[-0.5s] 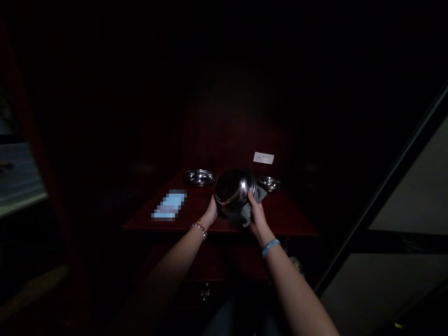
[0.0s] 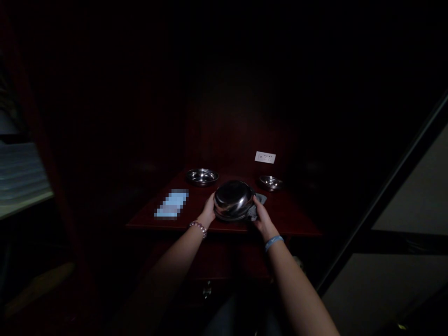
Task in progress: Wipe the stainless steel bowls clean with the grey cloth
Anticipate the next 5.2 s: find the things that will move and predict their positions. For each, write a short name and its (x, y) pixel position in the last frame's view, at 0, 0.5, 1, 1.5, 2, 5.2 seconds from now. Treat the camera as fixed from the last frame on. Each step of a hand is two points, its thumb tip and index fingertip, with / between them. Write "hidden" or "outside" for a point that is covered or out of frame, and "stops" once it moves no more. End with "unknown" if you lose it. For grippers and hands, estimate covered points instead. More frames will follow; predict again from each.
grey cloth: (257, 202) (260, 200) (250, 195) (234, 198) (232, 197) (252, 192)

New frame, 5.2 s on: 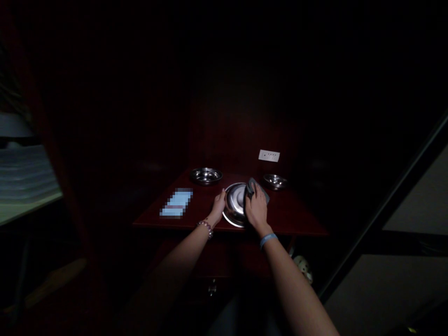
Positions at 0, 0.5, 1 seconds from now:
grey cloth: (256, 190) (233, 199) (256, 195)
right hand: (248, 196)/(251, 185) (231, 213)/(225, 198) (251, 198)/(252, 190)

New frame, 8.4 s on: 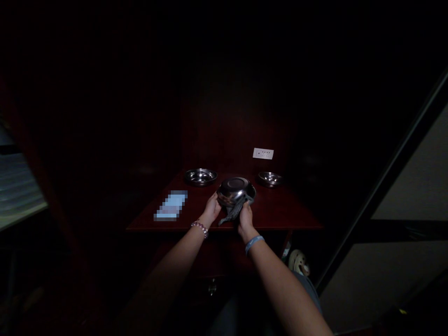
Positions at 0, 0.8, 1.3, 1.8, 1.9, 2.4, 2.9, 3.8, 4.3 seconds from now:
grey cloth: (237, 208) (256, 206) (252, 207) (258, 204) (259, 203) (260, 204) (259, 204) (255, 204) (260, 204)
left hand: (221, 191)/(223, 187) (223, 189)/(229, 188) (225, 190)/(227, 186) (224, 191)/(227, 190) (224, 190)/(227, 190) (227, 190)/(231, 189) (225, 189)/(231, 192) stops
right hand: (248, 200)/(240, 199) (263, 193)/(254, 191) (258, 194)/(252, 191) unknown

